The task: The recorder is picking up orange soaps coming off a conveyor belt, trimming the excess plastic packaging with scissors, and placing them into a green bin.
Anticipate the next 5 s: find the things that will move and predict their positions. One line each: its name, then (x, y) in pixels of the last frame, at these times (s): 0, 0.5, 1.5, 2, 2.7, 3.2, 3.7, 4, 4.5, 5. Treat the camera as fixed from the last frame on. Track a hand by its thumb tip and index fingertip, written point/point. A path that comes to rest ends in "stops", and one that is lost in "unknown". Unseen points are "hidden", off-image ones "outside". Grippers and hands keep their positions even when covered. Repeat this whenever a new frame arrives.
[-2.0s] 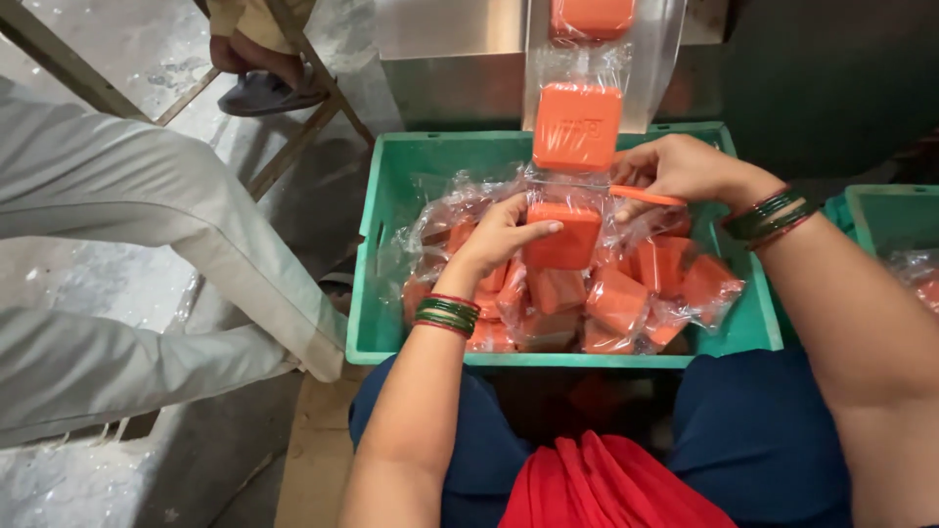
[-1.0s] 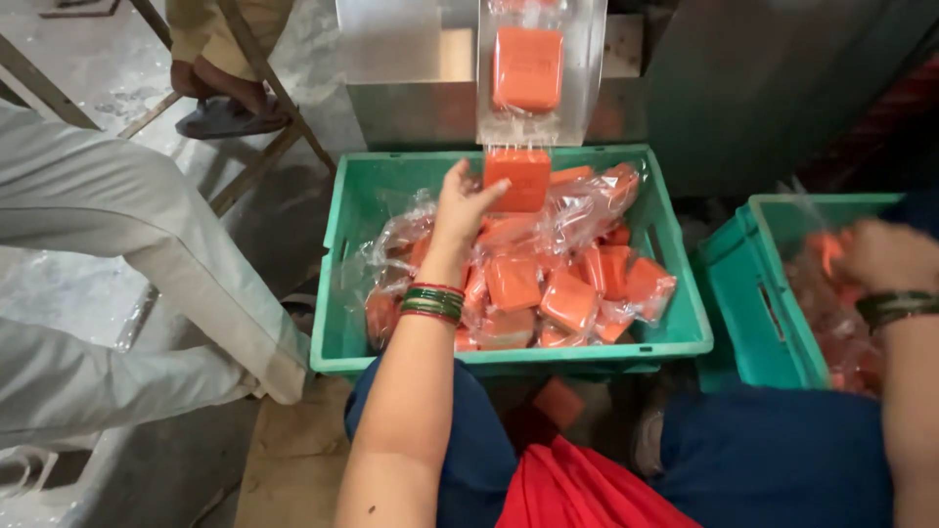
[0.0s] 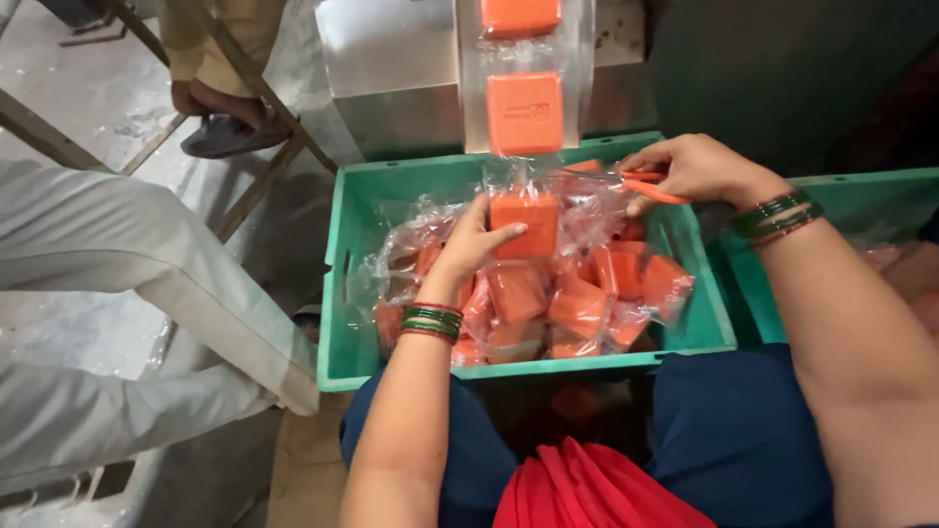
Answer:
orange-handled scissors: (628, 182) (577, 187) (578, 247) (749, 195) (818, 270) (872, 210) (709, 209) (633, 204) (576, 216) (546, 233)
wrapped orange soap: (524, 226) (524, 238) (547, 313) (706, 235) (799, 301) (851, 252) hidden hidden hidden hidden
wrapped orange soap: (524, 113) (524, 113) (524, 113) (524, 113) (517, 199) (522, 201) (520, 244) (521, 251) (505, 275) (498, 303)
left hand: (523, 227)/(514, 195) (523, 238)/(514, 200) (543, 313)/(547, 260) (555, 203)/(499, 159) (514, 200)/(487, 182) (497, 204)/(481, 188) (525, 220)/(519, 200) (526, 242)/(520, 218) (516, 264)/(518, 241) (516, 285)/(516, 277)
right hand: (633, 215)/(624, 174) (583, 211)/(579, 191) (587, 280)/(568, 238) (727, 240)/(758, 185) (806, 288)/(838, 272) (879, 231)/(906, 215) (709, 244)/(703, 198) (639, 235)/(623, 198) (590, 246)/(583, 218) (557, 260)/(549, 237)

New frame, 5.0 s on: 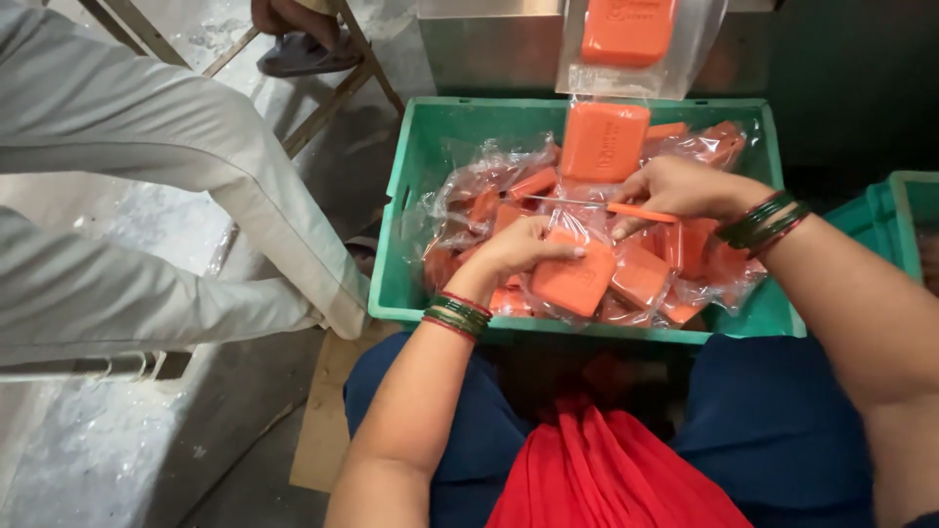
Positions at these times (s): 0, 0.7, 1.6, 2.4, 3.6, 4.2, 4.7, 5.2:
orange-handled scissors: (616, 208) (775, 175) (671, 158) (630, 197) (765, 187) (732, 178) (701, 183) (652, 202)
wrapped orange soap: (574, 273) (526, 224) (545, 266) (551, 258) (484, 206) (539, 266) (521, 278) (513, 291)
wrapped orange soap: (628, 29) (628, 29) (628, 29) (628, 29) (628, 29) (636, 196) (606, 215) (575, 243)
left hand: (576, 258)/(575, 250) (521, 189)/(518, 150) (562, 242)/(550, 190) (563, 250)/(557, 199) (470, 129)/(500, 140) (583, 223)/(596, 208) (568, 249)/(579, 227) (558, 269)/(562, 251)
right hand: (624, 238)/(618, 213) (763, 224)/(767, 168) (685, 198)/(684, 150) (633, 220)/(657, 188) (751, 234)/(759, 178) (733, 220)/(727, 167) (713, 215)/(693, 188) (662, 230)/(650, 208)

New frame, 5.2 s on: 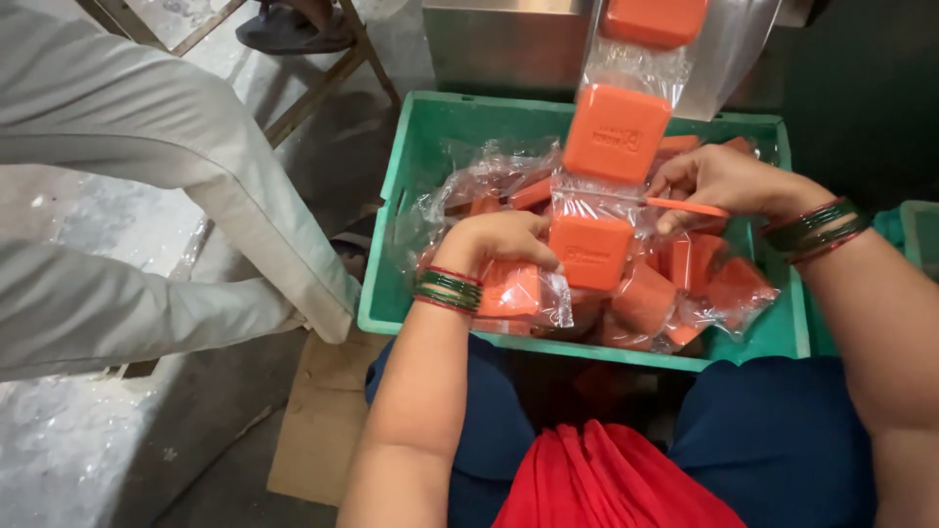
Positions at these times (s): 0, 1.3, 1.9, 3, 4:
orange-handled scissors: (653, 202) (836, 161) (742, 208) outside (793, 190)
wrapped orange soap: (508, 289) (596, 200) (621, 242) hidden hidden
wrapped orange soap: (590, 251) (871, 285) (766, 307) hidden hidden
wrapped orange soap: (654, 18) (654, 18) (654, 18) (654, 18) (598, 186)
left hand: (554, 268)/(558, 248) (537, 150)/(572, 154) (637, 214)/(655, 214) (486, 201)/(422, 170) (587, 182)/(579, 152)
right hand: (662, 233)/(650, 208) (740, 234)/(770, 182) (678, 247)/(725, 177) (910, 377)/outside (786, 242)/(784, 182)

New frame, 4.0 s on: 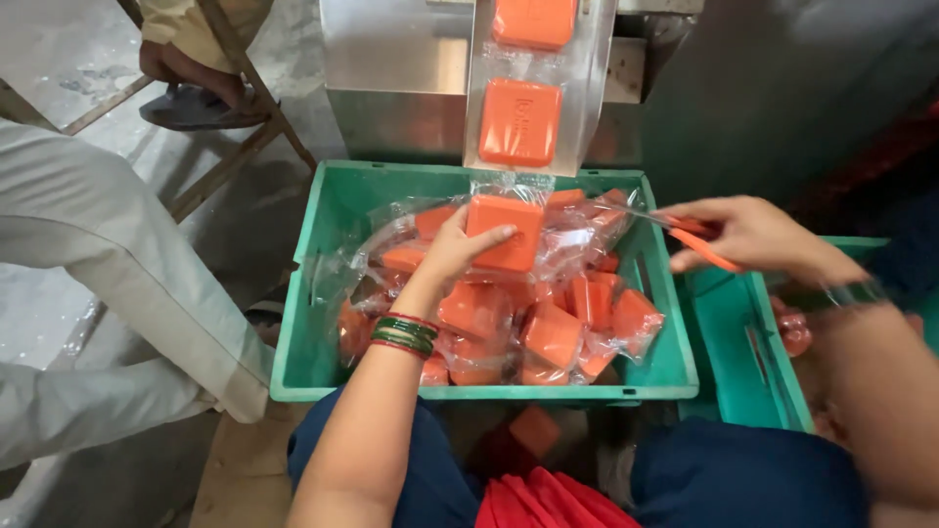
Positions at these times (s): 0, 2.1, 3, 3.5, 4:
orange-handled scissors: (675, 227) hidden (637, 204) (595, 201) (554, 213)
wrapped orange soap: (505, 232) (887, 288) hidden hidden hidden
wrapped orange soap: (534, 21) (499, 175) (499, 232) (504, 246) (504, 270)
left hand: (508, 231)/(500, 206) (506, 188)/(459, 154) (505, 226)/(506, 208) (507, 244)/(512, 220) (512, 273)/(518, 250)
right hand: (676, 271)/(668, 222) (857, 338)/(883, 314) (648, 238)/(632, 207) (607, 232)/(591, 207) (561, 240)/(555, 216)

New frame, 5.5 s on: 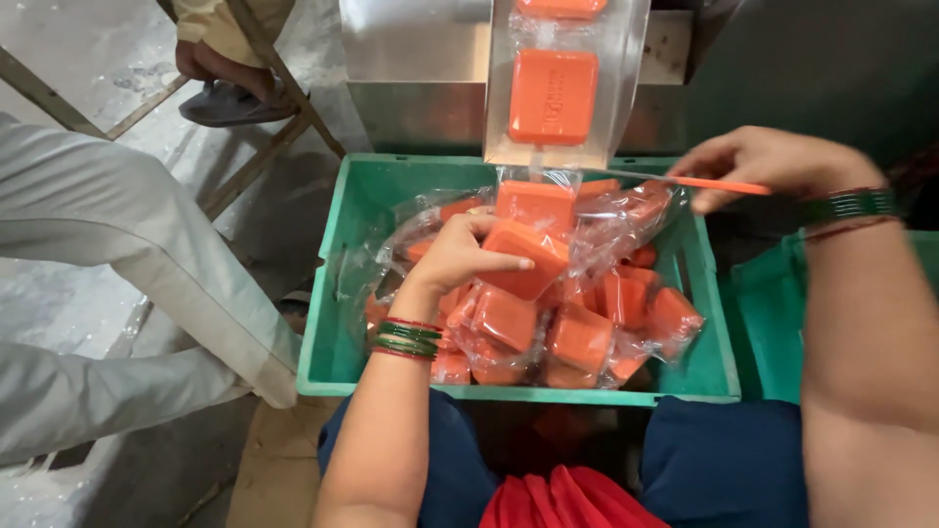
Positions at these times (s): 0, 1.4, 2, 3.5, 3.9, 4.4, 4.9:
orange-handled scissors: (681, 180) (560, 221) (842, 255) (645, 194) (612, 202) (570, 211) (672, 199)
wrapped orange soap: (524, 260) (529, 327) (715, 281) hidden hidden hidden hidden
wrapped orange soap: (536, 208) (546, 277) (708, 211) hidden hidden hidden hidden
wrapped orange soap: (552, 97) (552, 97) (552, 97) (526, 225) (519, 228) (514, 275) (480, 222)
left hand: (523, 265)/(525, 239) (536, 331)/(525, 309) (668, 255)/(610, 166) (530, 223)/(524, 196) (525, 225)/(524, 198) (519, 267)/(510, 251) (477, 202)/(471, 164)
right hand: (699, 212)/(673, 183) (574, 246)/(565, 224) (725, 322)/(815, 204) (647, 228)/(640, 185) (614, 230)/(612, 202) (574, 238)/(572, 212) (661, 238)/(653, 195)

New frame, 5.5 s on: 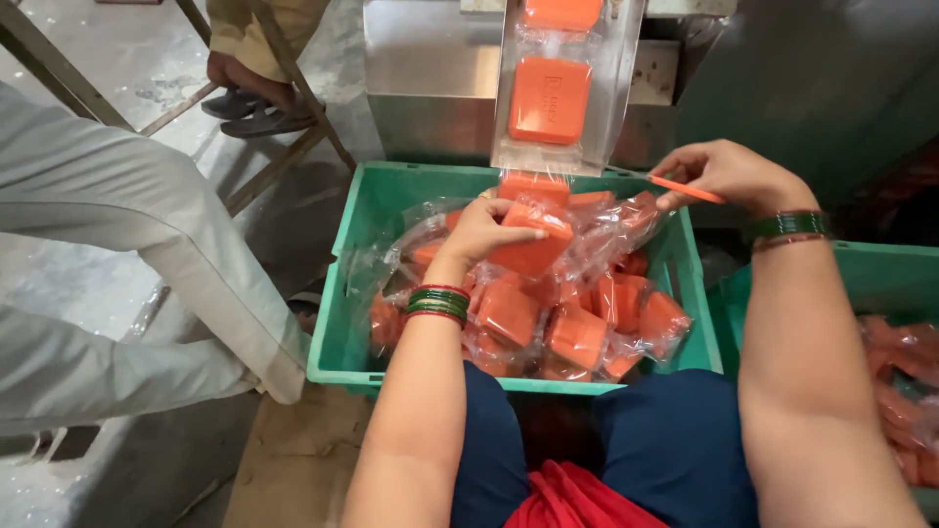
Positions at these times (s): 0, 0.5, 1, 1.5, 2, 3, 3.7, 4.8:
orange-handled scissors: (659, 180) (619, 187) (578, 200) (559, 215) (789, 290) (687, 212) (652, 181) (581, 200)
wrapped orange soap: (530, 241) (522, 257) (511, 272) (522, 312) (692, 305) hidden hidden hidden
wrapped orange soap: (534, 191) (534, 191) (487, 239) (522, 291) (724, 262) hidden hidden hidden
wrapped orange soap: (549, 100) (549, 100) (549, 100) (549, 100) (549, 100) (551, 187) (552, 203) (534, 263)
left hand: (538, 236)/(534, 219) (529, 256)/(526, 245) (520, 270)/(519, 260) (538, 305)/(519, 289) (656, 228)/(610, 167) (553, 188)/(539, 174) (551, 208)/(548, 185) (540, 258)/(535, 238)
right hand: (662, 209)/(652, 183) (627, 216)/(619, 191) (581, 223)/(583, 205) (568, 245)/(564, 215) (712, 302)/(783, 239) (702, 245)/(689, 195) (665, 209)/(647, 180) (588, 222)/(586, 201)

